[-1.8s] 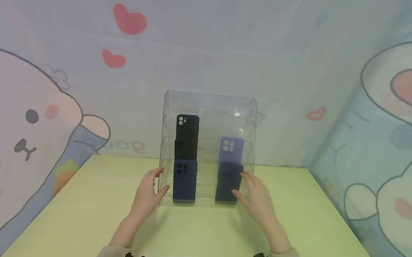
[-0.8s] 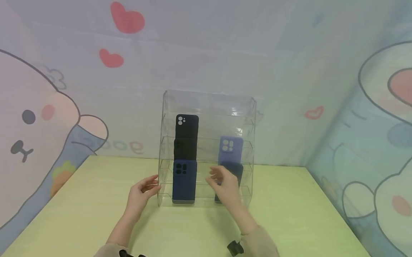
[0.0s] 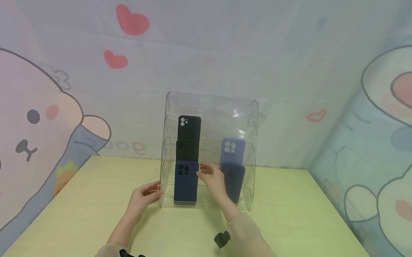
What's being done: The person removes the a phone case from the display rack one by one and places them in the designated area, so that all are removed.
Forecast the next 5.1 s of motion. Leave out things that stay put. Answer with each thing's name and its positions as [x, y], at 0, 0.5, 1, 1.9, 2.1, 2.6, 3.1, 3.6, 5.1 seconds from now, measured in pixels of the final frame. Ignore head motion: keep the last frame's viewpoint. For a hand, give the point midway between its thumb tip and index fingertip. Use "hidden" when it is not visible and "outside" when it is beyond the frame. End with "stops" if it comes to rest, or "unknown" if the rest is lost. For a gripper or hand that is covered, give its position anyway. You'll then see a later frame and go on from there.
navy blue phone case: [186, 183] [186, 183] [184, 182] [177, 195] [174, 201] [168, 220] [161, 232] [157, 237] [154, 238]
right hand: [198, 166] [195, 165] [193, 166] [190, 172] [188, 176] [181, 191] [175, 203] [172, 207] [181, 204]

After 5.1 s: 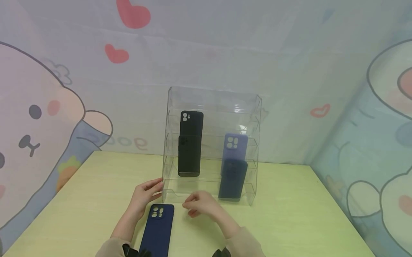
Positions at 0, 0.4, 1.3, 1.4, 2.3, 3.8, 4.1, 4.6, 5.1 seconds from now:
navy blue phone case: [233, 180] [233, 180] [233, 180] [233, 180] [233, 180] [216, 188] [204, 198] [188, 219] [184, 227]
right hand: [184, 200] [210, 179] [243, 165] [243, 164] [241, 167] [229, 171] [216, 177] [199, 192] [194, 201]

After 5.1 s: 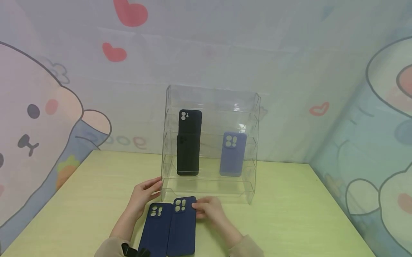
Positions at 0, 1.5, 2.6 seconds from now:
right hand: [193, 200] [195, 202] [242, 142]

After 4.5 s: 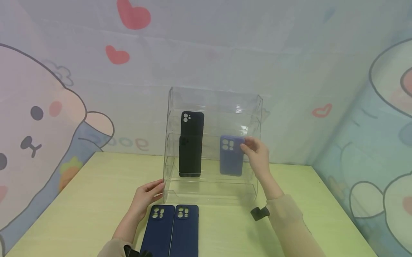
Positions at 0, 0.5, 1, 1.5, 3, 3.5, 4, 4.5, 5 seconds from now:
lavender phone case: [232, 156] [227, 161] [218, 190] [214, 213] [212, 234] stops
right hand: [239, 141] [236, 144] [226, 166] [220, 185] [217, 205] [218, 206] [214, 188] [205, 156] [201, 142]

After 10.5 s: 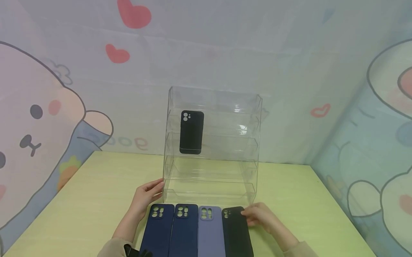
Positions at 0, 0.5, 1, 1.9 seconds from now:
right hand: [238, 209] [238, 212] [236, 200] [209, 130]

